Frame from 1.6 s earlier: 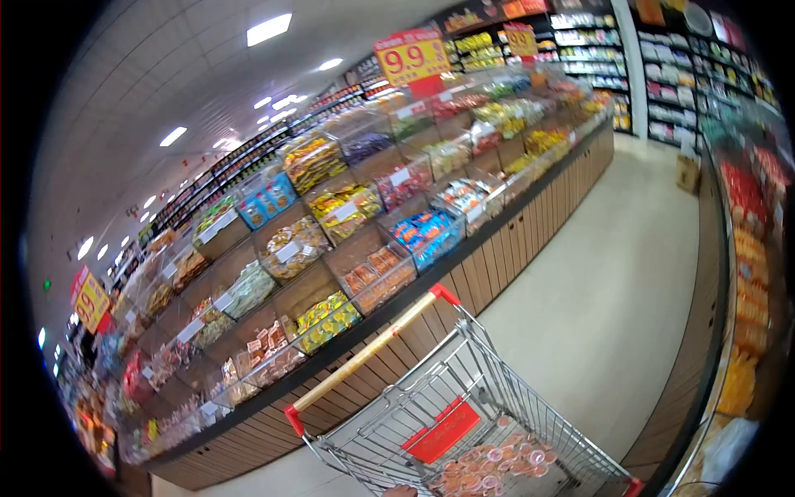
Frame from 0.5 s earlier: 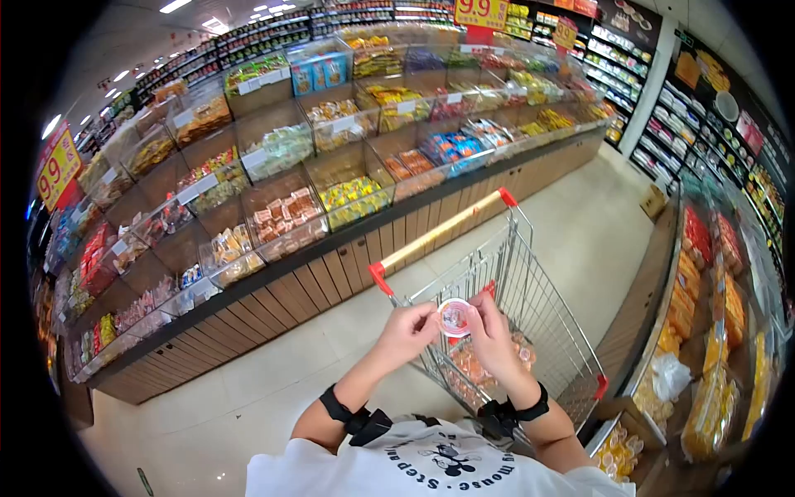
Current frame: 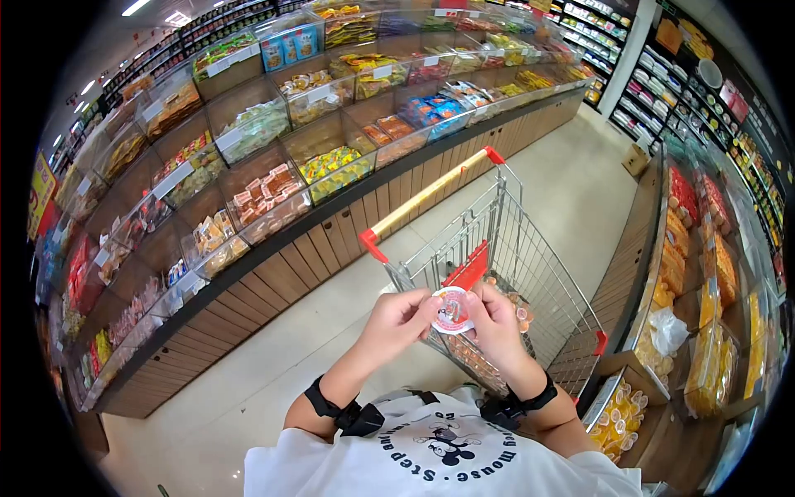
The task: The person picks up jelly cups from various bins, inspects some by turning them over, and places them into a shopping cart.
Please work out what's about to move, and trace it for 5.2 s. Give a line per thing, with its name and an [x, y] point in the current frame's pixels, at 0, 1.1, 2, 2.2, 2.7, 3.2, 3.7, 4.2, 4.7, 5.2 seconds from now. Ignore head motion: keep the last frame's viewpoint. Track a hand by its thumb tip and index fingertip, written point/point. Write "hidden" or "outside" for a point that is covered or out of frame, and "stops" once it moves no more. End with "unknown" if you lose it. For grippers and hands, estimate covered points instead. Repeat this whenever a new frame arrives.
pink jelly cup: [452, 311] [539, 324] hidden hidden hidden hidden hidden hidden hidden hidden
pink jelly cup: hidden hidden hidden hidden hidden [562, 292] [534, 284] [540, 284] [527, 282] [543, 315]
left hand: [436, 302]/[433, 322] [527, 327]/[516, 322] [480, 323]/[478, 320] [481, 321]/[479, 317] [477, 320]/[477, 318] [482, 333]/[477, 333] [536, 272]/[523, 276] [532, 270]/[517, 280] [520, 277]/[501, 281] [538, 305]/[527, 308]
right hand: [467, 295]/[474, 313] [554, 322]/[548, 330] [559, 351]/[561, 347] [542, 330]/[541, 328] [529, 327]/[530, 327] [566, 295]/[561, 297] [550, 281]/[531, 292] [553, 273]/[551, 294] [542, 269]/[539, 288] [555, 313]/[547, 324]

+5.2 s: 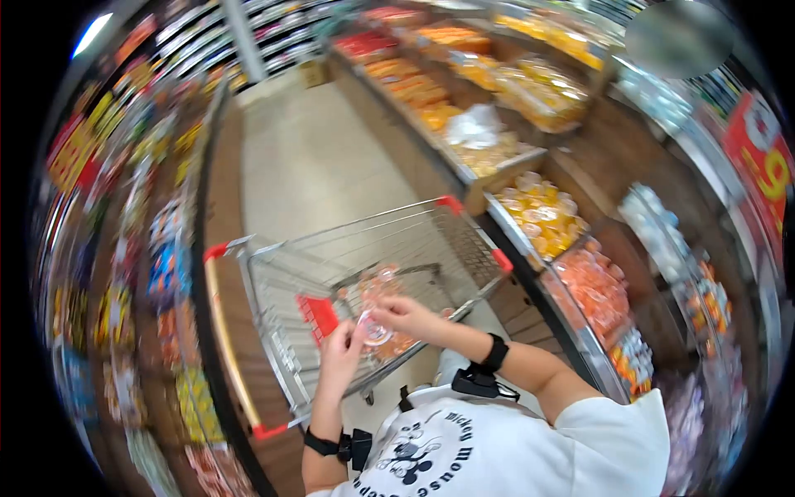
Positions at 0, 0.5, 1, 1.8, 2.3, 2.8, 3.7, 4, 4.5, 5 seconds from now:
pink jelly cup: [375, 327] [578, 282] hidden hidden hidden hidden hidden hidden hidden hidden
pink jelly cup: hidden hidden hidden hidden [355, 289] [335, 374] [597, 370] [605, 356] [641, 302] hidden
left hand: [362, 329]/[362, 340] [359, 349]/[351, 339] [364, 348]/[352, 340] [358, 347]/[349, 341] [345, 317]/[349, 318] [317, 380]/[323, 394] [589, 363]/[583, 377] [593, 347]/[591, 358] [439, 374]/[444, 379] [374, 315]/[375, 319]
right hand: [379, 314]/[387, 324] [583, 283]/[575, 287] [428, 254]/[427, 249] [404, 274]/[407, 273] [357, 277]/[356, 288] [345, 344]/[352, 355] [606, 359]/[605, 371] [618, 349]/[615, 361] [635, 304]/[632, 304] [452, 284]/[452, 285]

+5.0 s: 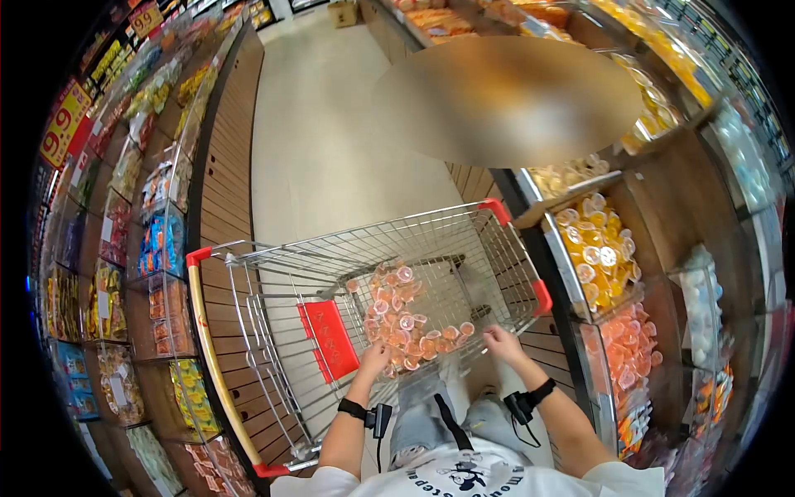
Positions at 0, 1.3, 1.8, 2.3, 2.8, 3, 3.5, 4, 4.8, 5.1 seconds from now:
pink jelly cup: hidden [429, 313] [588, 370] [673, 380] [734, 414] [737, 428] hidden hidden [679, 383] hidden
left hand: [388, 347]/[388, 349] [427, 307]/[427, 310] [590, 368]/[587, 358] [676, 383]/[675, 364] [738, 415]/[742, 396] unknown
right hand: [487, 334]/[486, 331] [436, 312]/[438, 318] [601, 372]/[593, 376] unknown

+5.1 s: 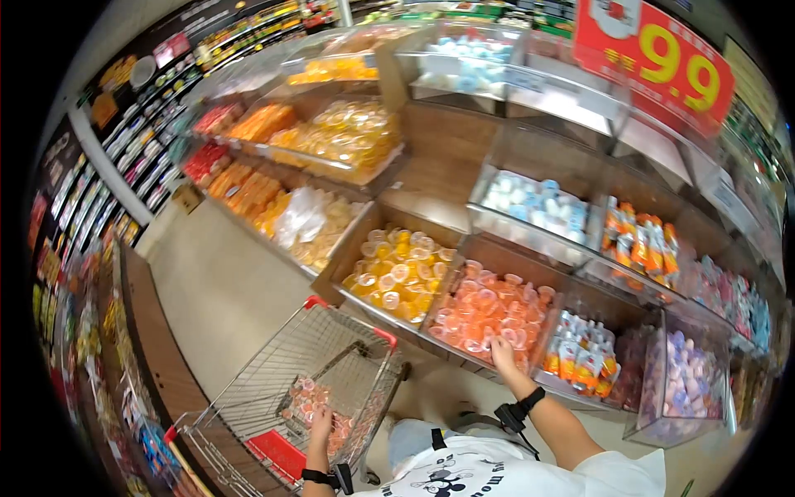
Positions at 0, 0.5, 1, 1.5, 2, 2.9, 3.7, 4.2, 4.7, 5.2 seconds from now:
pink jelly cup: hidden [331, 417] [331, 417] [323, 414] [306, 388] [472, 367] [531, 359] [542, 365] [532, 364] [468, 365]
left hand: [331, 408]/[336, 413] [330, 436]/[327, 436] [335, 434]/[328, 430] [325, 424]/[324, 425] [308, 399]/[313, 392] [465, 365]/[455, 378] [526, 356]/[516, 374] [534, 360]/[523, 382] [528, 352]/[522, 371] [456, 371]/[455, 379]
right hand: [491, 337]/[487, 346] [336, 407]/[341, 405] [335, 411]/[337, 408] [328, 418]/[331, 417] [299, 382]/[308, 387] [484, 360]/[483, 374] [554, 347]/[538, 364] [570, 352]/[555, 373] [559, 354]/[543, 375] [485, 346]/[474, 352]

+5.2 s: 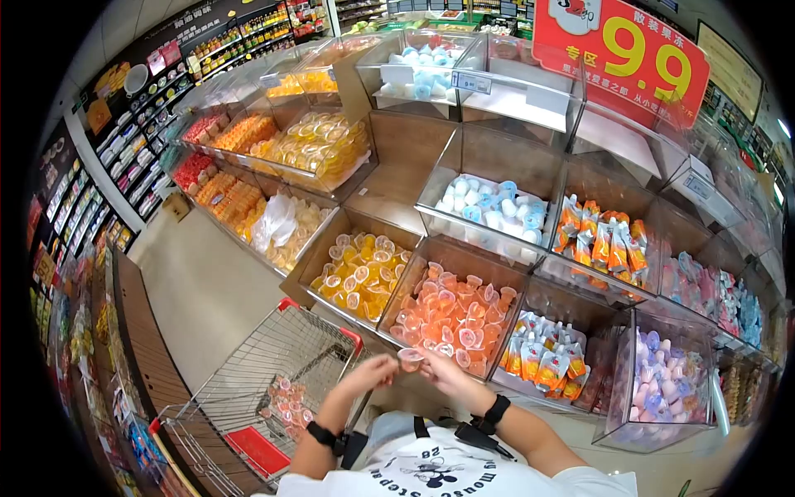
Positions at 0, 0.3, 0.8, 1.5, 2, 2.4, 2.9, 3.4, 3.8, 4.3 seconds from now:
pink jelly cup: [411, 359] [451, 294] hidden hidden hidden hidden hidden hidden hidden hidden
pink jelly cup: hidden hidden hidden [304, 412] [260, 373] [263, 335] [346, 353] [449, 396] [466, 397] [439, 360]
left hand: [395, 363]/[396, 372] [344, 396]/[348, 400] [281, 427]/[285, 429] [302, 417]/[305, 416] [256, 374]/[256, 376] [254, 329]/[258, 340] [319, 337]/[325, 360] [424, 369]/[430, 389] [450, 370]/[456, 384] [416, 351]/[421, 362]
right hand: [424, 341]/[414, 346] [468, 303]/[455, 297] [300, 358]/[301, 358] [300, 408]/[308, 408] [263, 371]/[267, 375] [266, 327]/[266, 337] [360, 339]/[360, 361] [476, 384]/[463, 411] [494, 385]/[479, 409] [456, 352]/[449, 364]

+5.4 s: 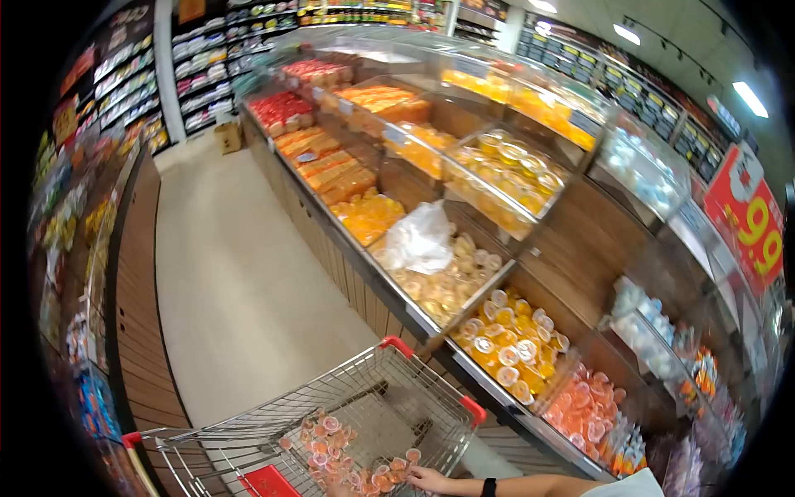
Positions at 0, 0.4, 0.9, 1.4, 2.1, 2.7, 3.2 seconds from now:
pink jelly cup: hidden hidden hidden [363, 440] [617, 486] hidden hidden
left hand: [347, 475]/[343, 474] [345, 469]/[338, 466] [349, 466]/[344, 470] [372, 447]/[355, 436] [620, 478]/[607, 485] unknown
right hand: [405, 477]/[401, 472] [367, 455]/[369, 452] [367, 472]/[367, 469] [358, 436]/[370, 440] [629, 477]/[619, 488] unknown

